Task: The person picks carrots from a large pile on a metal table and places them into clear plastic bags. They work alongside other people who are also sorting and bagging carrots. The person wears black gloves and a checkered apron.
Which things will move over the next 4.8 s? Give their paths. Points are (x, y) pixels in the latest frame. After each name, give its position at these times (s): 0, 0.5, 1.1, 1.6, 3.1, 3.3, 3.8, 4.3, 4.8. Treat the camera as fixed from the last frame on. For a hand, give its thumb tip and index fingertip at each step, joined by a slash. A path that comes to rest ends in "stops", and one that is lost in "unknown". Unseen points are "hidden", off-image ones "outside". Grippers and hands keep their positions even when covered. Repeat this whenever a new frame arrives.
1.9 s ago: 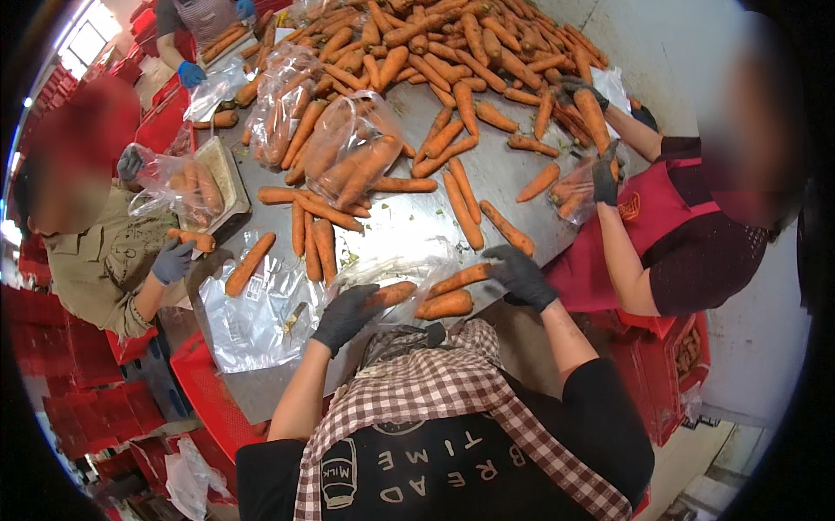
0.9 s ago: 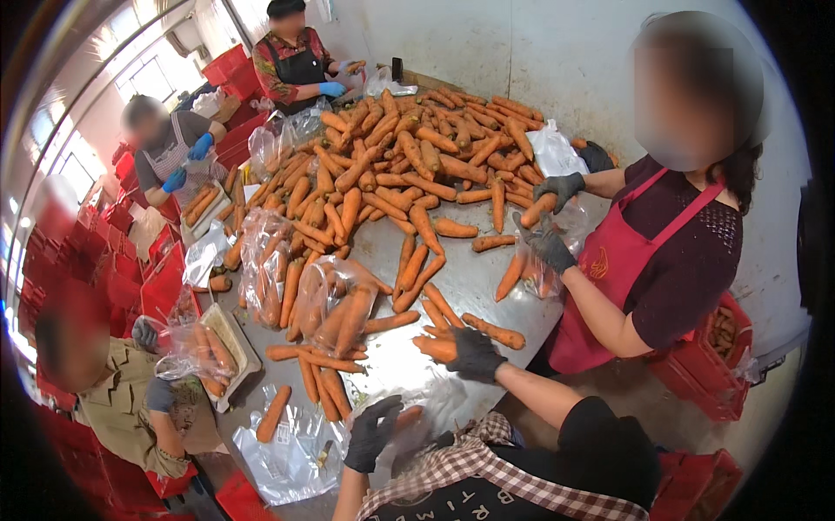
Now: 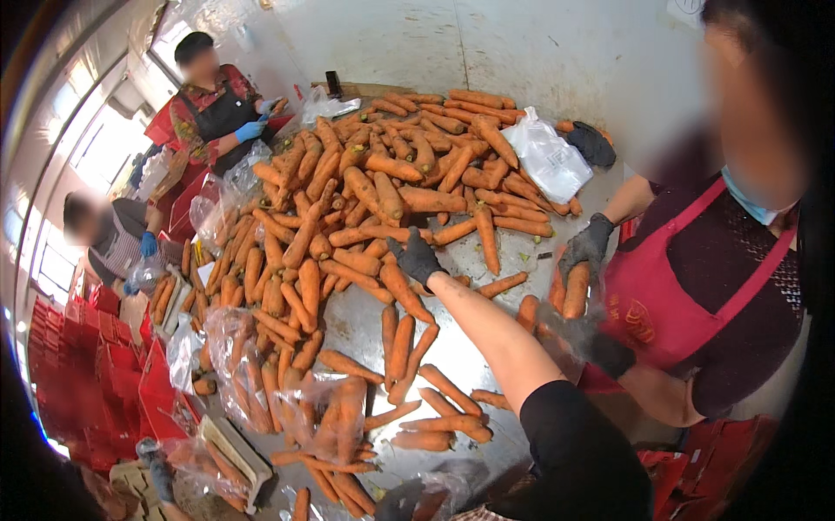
large tapered carrot: (388, 195) (388, 195) (406, 410) (432, 492) (469, 490) (459, 517) outside outside outside
clear plastic bag: (444, 488) (441, 478) (423, 515) stops
small knife: outside outside outside outside outside outside outside outside (331, 516)
left hand: (419, 493)/(419, 484) (411, 471)/(412, 463) (392, 477)/(389, 454) (393, 441)/(387, 431) outside outside outside outside (343, 518)/(339, 513)
right hand: (386, 241)/(410, 228) (391, 221)/(411, 207) (457, 449)/(439, 429) (454, 500)/(457, 466) (464, 470)/(448, 459) (447, 505)/(441, 490) outside/(424, 502) outside/(427, 507) (419, 513)/(405, 493)

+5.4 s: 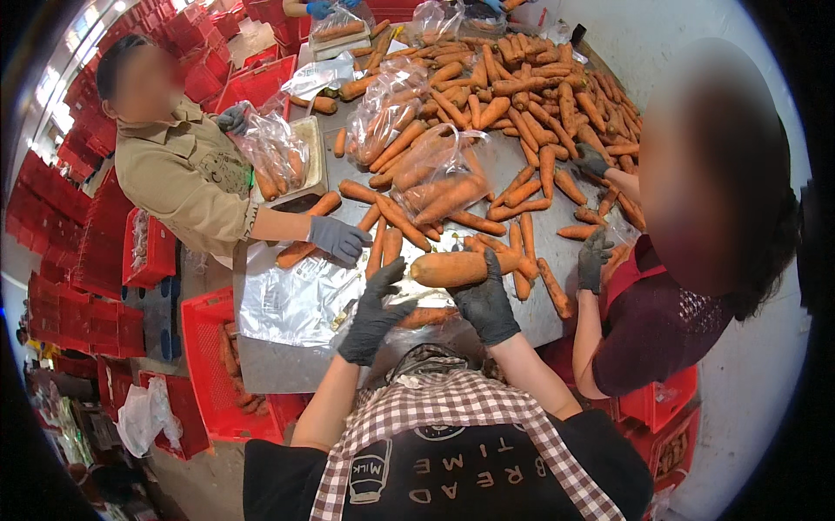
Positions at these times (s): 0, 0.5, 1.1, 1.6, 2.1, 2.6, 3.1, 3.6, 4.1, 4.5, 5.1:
medium carrot: (423, 317) (423, 317) (423, 317) (436, 294) (438, 300) (440, 285) (438, 293) (436, 301) stops
large tapered carrot: (463, 268) (385, 270) (421, 314) (431, 316) (422, 325) stops
large thick blunt carrot: hidden hidden hidden hidden hidden hidden (505, 122) (518, 112) (459, 216) (426, 250) (399, 256)
clear plastic bag: (424, 313) (424, 313) (450, 309) (448, 311) (439, 306) (429, 274) (432, 247) (426, 266) (417, 313) stops
left hand: (416, 302)/(402, 265) (405, 279)/(394, 248) (463, 300)/(457, 296) (421, 322)/(422, 316) (392, 354)/(389, 344) (401, 271)/(406, 269) (384, 251)/(389, 250) (385, 273)/(393, 267) (454, 238)/(439, 204) (398, 242)/(408, 231) (378, 258)/(387, 242)
right hand: (490, 252)/(464, 250) (490, 288)/(513, 266) (491, 298)/(495, 285) (502, 302)/(504, 289) (492, 298)/(490, 294) (498, 152)/(498, 156) (486, 118)/(510, 125) (526, 110)/(553, 99) (499, 223)/(477, 220) (480, 267)/(481, 242) (467, 265)/(463, 247)

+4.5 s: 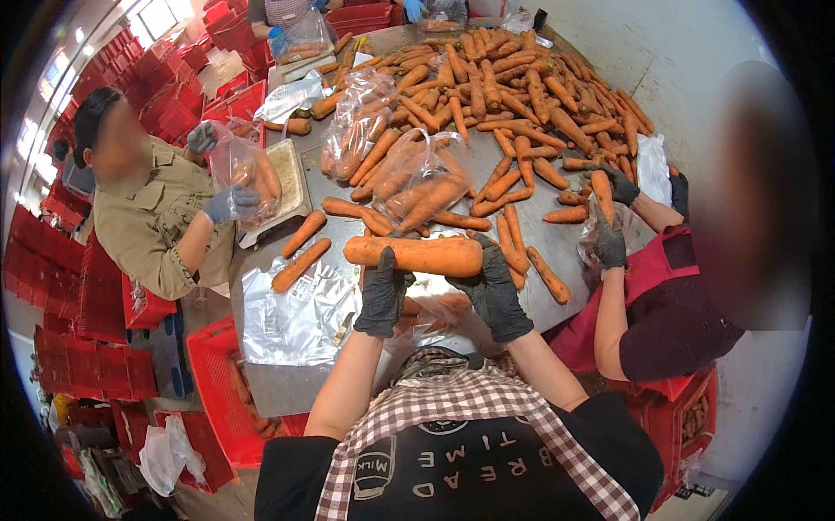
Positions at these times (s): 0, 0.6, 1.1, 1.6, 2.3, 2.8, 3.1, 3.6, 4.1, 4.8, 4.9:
large thick blunt carrot: (414, 255) (387, 265) (382, 276) (389, 262) (390, 267) (343, 271) (336, 274) (365, 285) (417, 306) (323, 278) (316, 278)
left hand: (385, 251)/(394, 239) (367, 269)/(375, 252) (361, 235)/(348, 229) (339, 216)/(330, 206) (329, 211)/(373, 212) (300, 254)/(337, 251) (287, 265)/(329, 245) (365, 284)/(370, 265) (427, 319)/(415, 299) (325, 275)/(326, 259) (318, 256)/(316, 250)
right hand: (468, 265)/(467, 240) (455, 265)/(449, 247) (419, 302)/(418, 279) (416, 309)/(437, 271) (427, 295)/(417, 290) (435, 268)/(446, 248) (412, 293)/(432, 247) (425, 296)/(432, 272) (473, 294)/(472, 291) (494, 300)/(488, 299) (494, 295)/(488, 296)

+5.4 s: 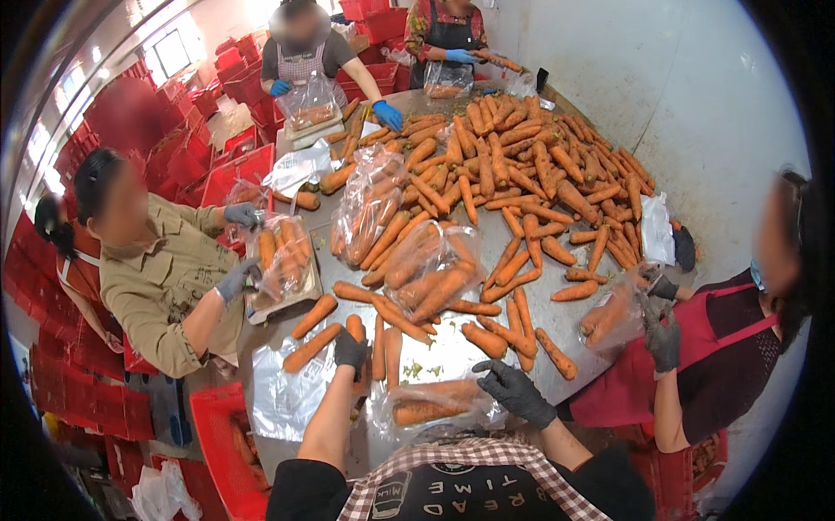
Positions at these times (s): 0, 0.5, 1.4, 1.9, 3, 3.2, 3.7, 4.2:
long large carrot: hidden hidden hidden (451, 166) (446, 352) (447, 360) (446, 364) (400, 368)
left hand: (368, 340)/(345, 331) (373, 357)/(357, 335) (371, 363)/(354, 343) (382, 364)/(364, 346) (404, 310)/(418, 309) (405, 316)/(419, 314) (412, 357)/(413, 333) (412, 377)/(408, 351)
right hand: (483, 380)/(479, 374) (479, 329)/(479, 324) (444, 181)/(456, 195) (462, 177)/(461, 187) (464, 399)/(466, 366) (465, 406)/(467, 371) (482, 398)/(460, 402) (472, 384)/(499, 349)

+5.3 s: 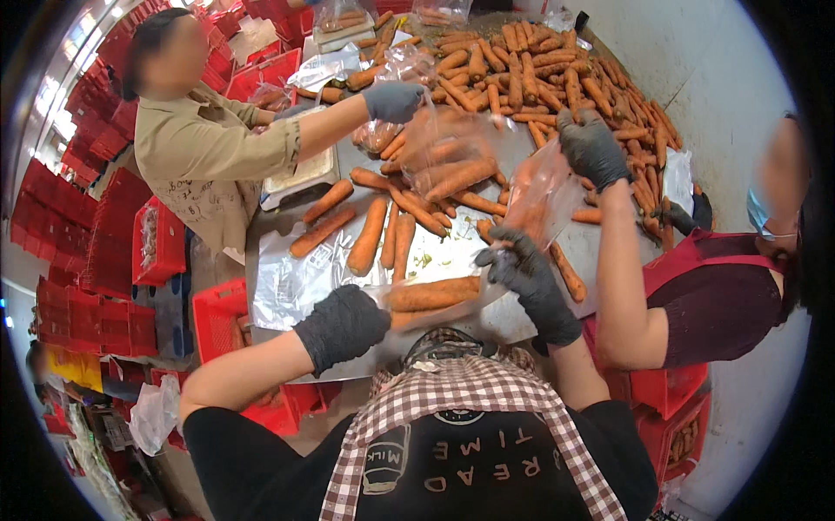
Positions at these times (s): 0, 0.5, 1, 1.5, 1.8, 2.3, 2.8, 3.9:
clear plastic bag: (437, 300) (419, 314) (405, 300) (400, 139) (386, 62) (380, 82) stops
clear plastic bag: hidden hidden hidden hidden (289, 272) (289, 272) (294, 281) (369, 250)
left hand: (379, 330)/(380, 323) (377, 278)/(373, 261) (352, 299)/(351, 290) (341, 283)/(343, 274) (344, 280)/(345, 275) (352, 288)/(352, 282) (326, 298)/(317, 299) (309, 251)/(318, 248)
right hand: (493, 275)/(487, 240) (413, 309)/(401, 288) (414, 272)/(405, 264) (387, 39)/(381, 37) (375, 18)/(369, 12) (394, 98)/(390, 91) (477, 222)/(473, 217) (437, 267)/(405, 290)

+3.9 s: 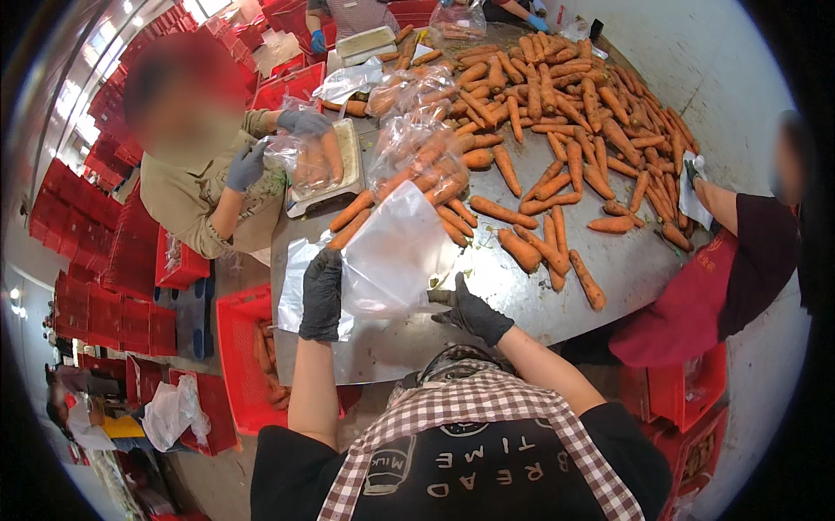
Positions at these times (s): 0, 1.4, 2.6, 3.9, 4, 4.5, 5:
clear plastic bag: (391, 254) (448, 287) (482, 313) (505, 398) (509, 396) (514, 391) (491, 290)
left hand: (333, 254)/(342, 251) (370, 270)/(378, 268) (444, 293)/(450, 303) (479, 469)/(514, 478) (479, 469)/(513, 477) (468, 464)/(502, 472) (439, 300)/(448, 294)
right hand: (458, 272)/(427, 295) (513, 295)/(518, 309) (531, 269)/(529, 267) (481, 288)/(472, 288) (482, 286)/(472, 287) (480, 291)/(469, 285) (555, 252)/(551, 244)

